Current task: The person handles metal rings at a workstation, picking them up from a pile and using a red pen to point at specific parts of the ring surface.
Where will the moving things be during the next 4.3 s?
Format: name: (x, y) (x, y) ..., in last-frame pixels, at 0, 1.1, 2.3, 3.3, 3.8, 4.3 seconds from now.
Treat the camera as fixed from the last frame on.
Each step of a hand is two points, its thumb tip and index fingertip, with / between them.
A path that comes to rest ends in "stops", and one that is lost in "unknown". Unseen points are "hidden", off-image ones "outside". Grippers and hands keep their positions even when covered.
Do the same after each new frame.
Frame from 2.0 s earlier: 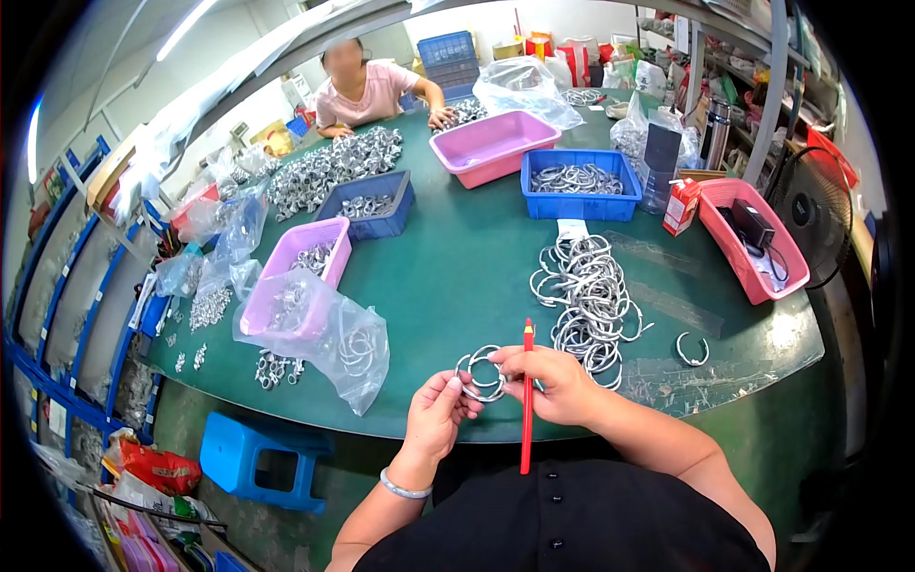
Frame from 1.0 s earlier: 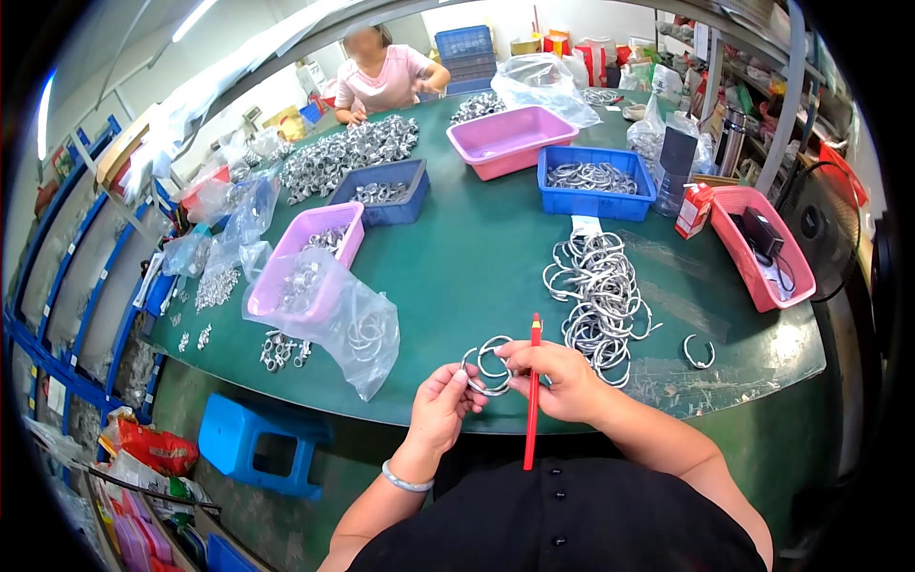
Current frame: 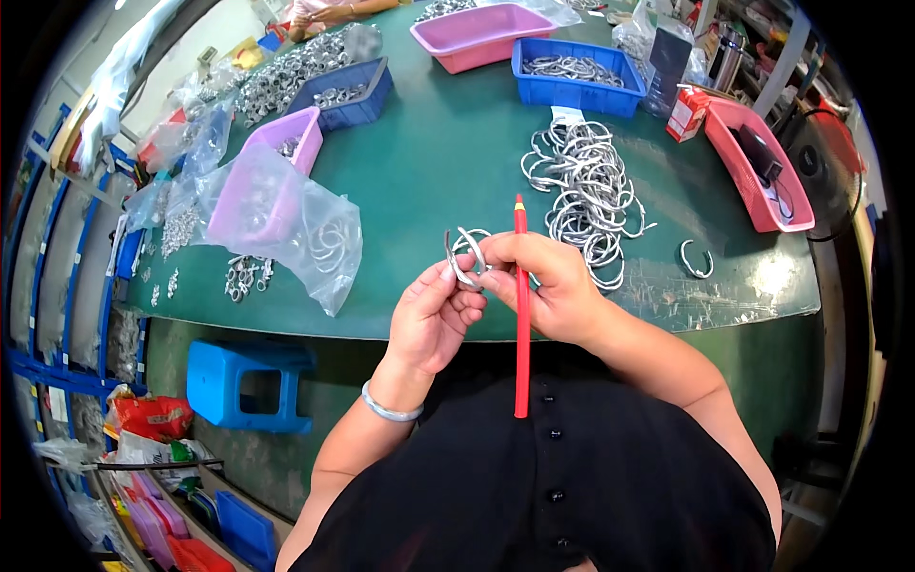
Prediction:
red pencil: (522, 306) (531, 308) (550, 293) (551, 299) (548, 302) (539, 302)
hinged silver ring: (465, 259) (459, 270) (496, 267) (459, 254) (459, 255) (446, 264)
left hand: (440, 266)/(465, 260) (452, 276)/(471, 261) (472, 296)/(470, 277) (415, 253)/(434, 258) (415, 255)/(432, 262) (409, 274)/(423, 273)
right hand: (489, 280)/(489, 261) (504, 288)/(493, 269) (512, 257)/(500, 247) (498, 267)/(493, 268) (495, 270)/(492, 271) (489, 273)/(486, 273)

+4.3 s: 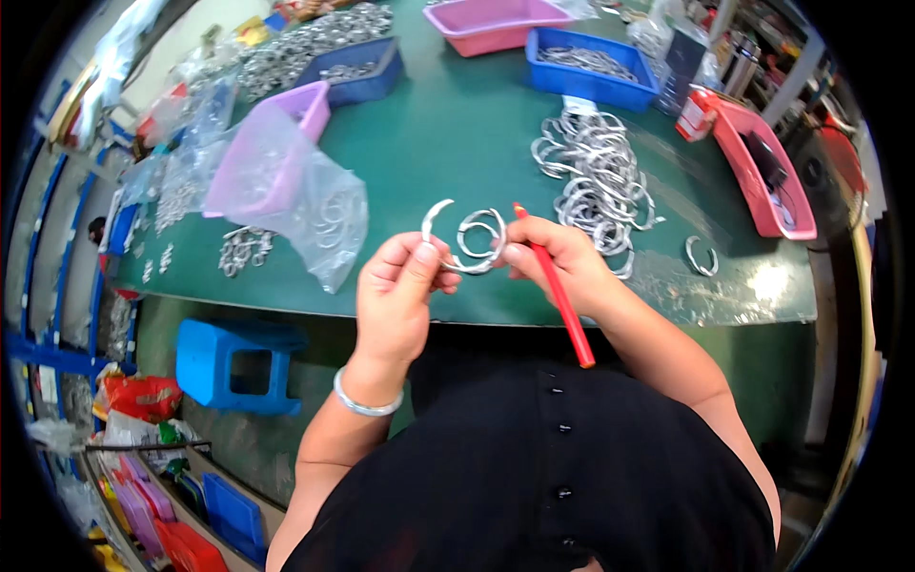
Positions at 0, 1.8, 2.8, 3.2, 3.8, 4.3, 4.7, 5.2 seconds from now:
red pencil: (555, 286) (598, 289) (617, 268) (563, 259) (524, 265) (523, 273) (615, 232) (608, 258)
hinged silver ring: (463, 240) hidden (240, 168) hidden hidden hidden hidden hidden
hinged silver ring: (476, 247) (476, 247) (476, 247) (476, 247) (476, 247) (481, 245) (476, 253) (485, 270)
right hand: (506, 252)/(502, 253) (501, 289)/(520, 282) (547, 253)/(539, 239) (510, 227)/(504, 208) (516, 245)/(507, 226) (521, 249)/(515, 234) (554, 226)/(535, 210) (537, 275)/(539, 280)

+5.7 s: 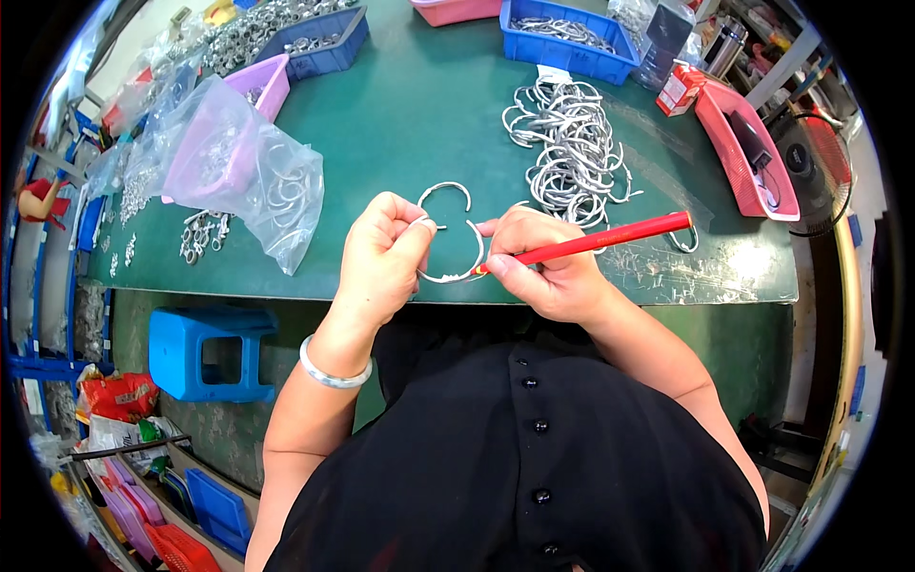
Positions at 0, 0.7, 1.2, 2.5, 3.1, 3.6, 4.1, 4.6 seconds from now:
red pencil: (583, 243) (604, 231) (565, 278) (455, 215) (462, 229) (540, 253) (611, 221) (610, 215)
hinged silver ring: (449, 252) (450, 247) (499, 230) (201, 144) hidden hidden hidden hidden
hinged silver ring: (445, 204) (445, 204) (445, 204) (444, 212) (456, 242) (455, 200) (456, 202) (461, 209)
left hand: (433, 219)/(425, 223) (426, 215)/(419, 216) (417, 251)/(424, 230) (182, 134)/(182, 125) (435, 233)/(438, 231) (418, 201)/(429, 203) (421, 203)/(430, 208) (434, 205)/(442, 214)
right hand: (491, 266)/(500, 260) (519, 227)/(511, 224) (505, 245)/(511, 218) (460, 193)/(455, 178) (455, 219)/(447, 208) (502, 214)/(515, 198) (528, 192)/(523, 169) (523, 229)/(518, 233)

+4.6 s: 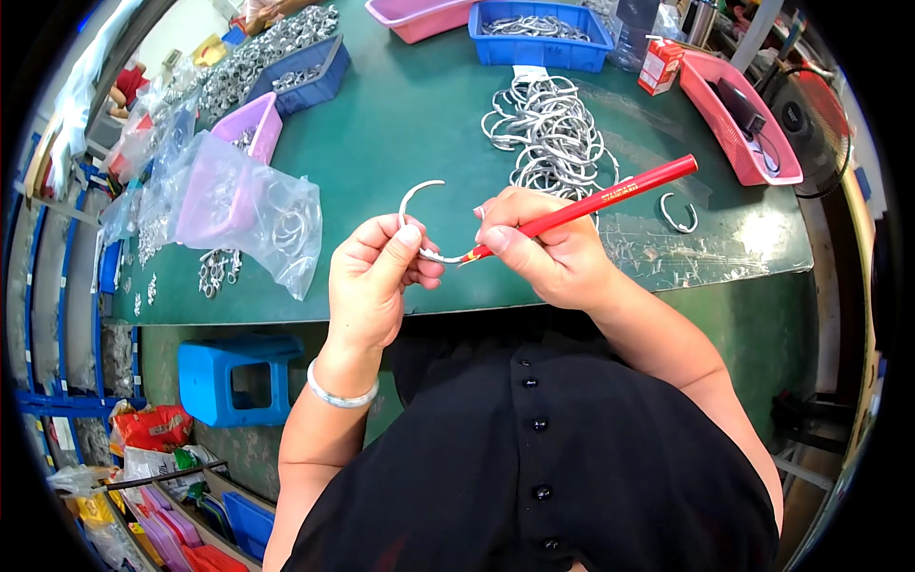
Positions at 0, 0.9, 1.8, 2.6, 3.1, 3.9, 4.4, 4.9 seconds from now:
red pencil: (579, 209) (572, 201) (560, 267) (538, 298) (594, 266) (697, 261) (702, 274) (633, 313)
hinged silver ring: (435, 225) (434, 224) (426, 235) (425, 247) (143, 152) hidden hidden hidden
hinged silver ring: (678, 213) (678, 213) (678, 213) (678, 213) (678, 213) (672, 211) (676, 207) (563, 252)
clear plastic bag of rings: (253, 209) (253, 209) (253, 209) (253, 209) (253, 209) (271, 194) (260, 184) (260, 184)
left hand: (410, 224)/(420, 231) (410, 223)/(419, 232) (401, 240)/(410, 224) (410, 252)/(427, 229) (146, 185)/(145, 174) (228, 113)/(230, 117) (368, 176)/(364, 153) (533, 253)/(547, 261)
right hand: (492, 236)/(490, 240) (490, 233)/(484, 235) (486, 243)/(484, 222) (465, 276)/(466, 247) (529, 228)/(530, 206) (691, 237)/(692, 215) (680, 235)/(684, 221) (596, 283)/(593, 274)

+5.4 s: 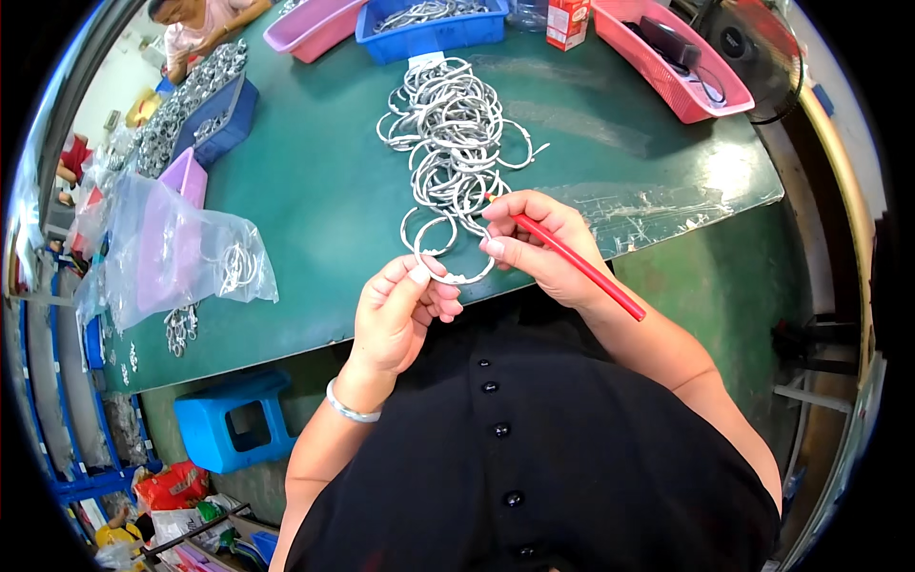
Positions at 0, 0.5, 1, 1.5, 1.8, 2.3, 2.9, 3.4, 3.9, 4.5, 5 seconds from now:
red pencil: (566, 255) (687, 177) outside (570, 183) (544, 246) (531, 247) (530, 269) (477, 304) (498, 286) (536, 272) (538, 271)
hinged silver ring: (453, 250) (620, 154) (499, 8) hidden hidden hidden hidden hidden hidden hidden hidden
hinged silver ring: (427, 232) (427, 232) (435, 233) (410, 250) (417, 257) (410, 261) (410, 253) (383, 265) (395, 265) (432, 254) (408, 252)
left hand: (417, 265)/(439, 270) (396, 231)/(387, 214) (403, 231)/(396, 232) (383, 245)/(384, 249) (385, 246)/(387, 249) (379, 250)/(382, 253) (372, 249)/(382, 240) (378, 255)/(391, 238) (383, 260)/(398, 245) (415, 279)/(410, 257) (373, 247)/(382, 230)
right hand: (497, 242)/(491, 213) (640, 151)/(641, 134) outside (487, 150)/(478, 131) (467, 240)/(461, 214) (455, 246)/(454, 222) (458, 250)/(458, 222) (415, 283)/(409, 259) (426, 264)/(421, 228) (473, 235)/(472, 208) (463, 251)/(463, 210)

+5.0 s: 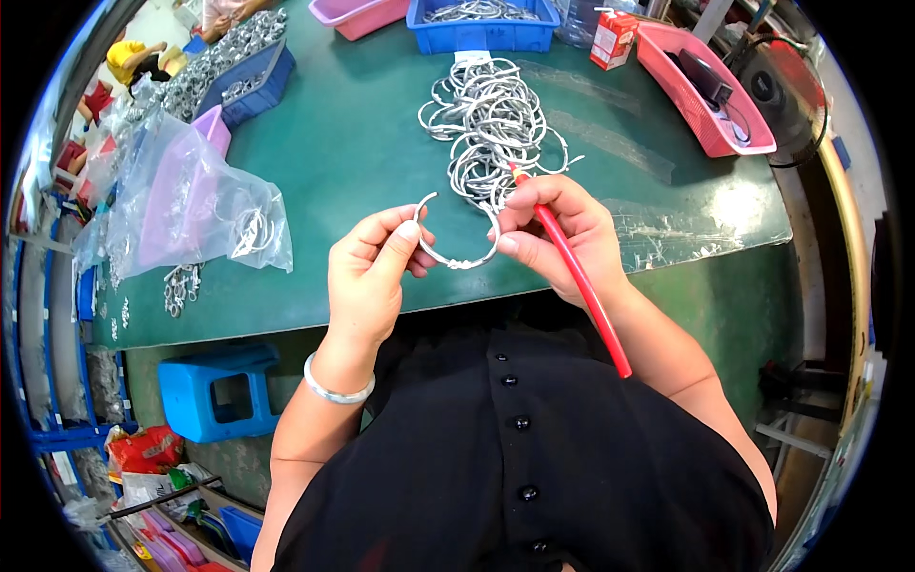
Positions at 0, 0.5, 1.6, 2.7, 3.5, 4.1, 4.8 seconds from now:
red pencil: (575, 272) (559, 281) (555, 25) (547, 151) (542, 174) (551, 198) (547, 213)
hinged silver ring: (457, 233) (459, 246) (521, 2) hidden hidden hidden hidden
hinged silver ring: hidden hidden hidden (536, 113) (531, 136) (548, 158) (538, 172)
left hand: (412, 226)/(422, 211) (429, 238)/(451, 234) (403, 238)/(413, 225) unknown
right hand: (505, 242)/(511, 202) (483, 247)/(490, 208) (517, 14)/(529, 7) (560, 113)/(547, 104) (556, 139)/(541, 125) (568, 172)/(554, 153) (563, 168)/(545, 157)

